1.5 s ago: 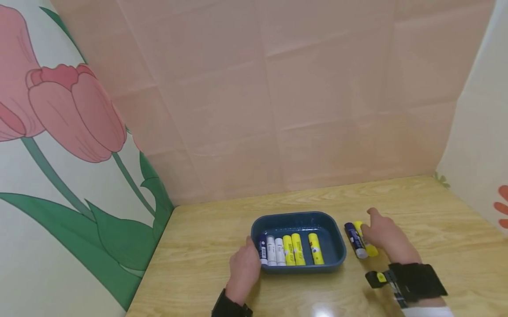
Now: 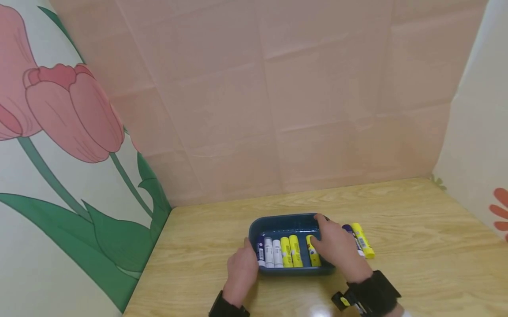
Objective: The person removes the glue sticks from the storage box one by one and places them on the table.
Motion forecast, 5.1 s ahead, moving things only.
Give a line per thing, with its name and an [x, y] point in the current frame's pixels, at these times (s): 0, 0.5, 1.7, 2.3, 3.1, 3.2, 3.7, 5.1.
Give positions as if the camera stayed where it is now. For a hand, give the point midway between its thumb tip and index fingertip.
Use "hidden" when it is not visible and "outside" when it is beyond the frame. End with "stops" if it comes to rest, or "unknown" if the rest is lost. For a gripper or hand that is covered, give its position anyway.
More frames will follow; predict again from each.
yellow glue stick: [313, 251] [313, 251] hidden hidden [310, 251] [310, 250] [311, 245] [356, 222]
right hand: [326, 228] [323, 235] [320, 240] [324, 246] [322, 244] [321, 243] [321, 239] [365, 214]

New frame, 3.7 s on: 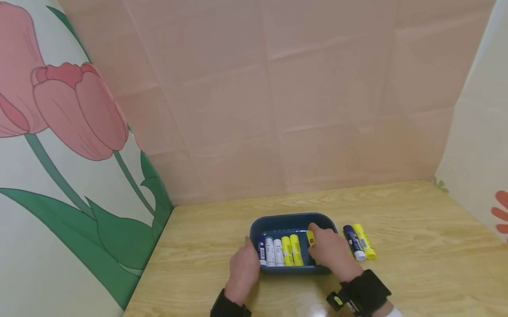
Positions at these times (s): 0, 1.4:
yellow glue stick: [313, 245] [359, 222]
right hand: [323, 239] [368, 215]

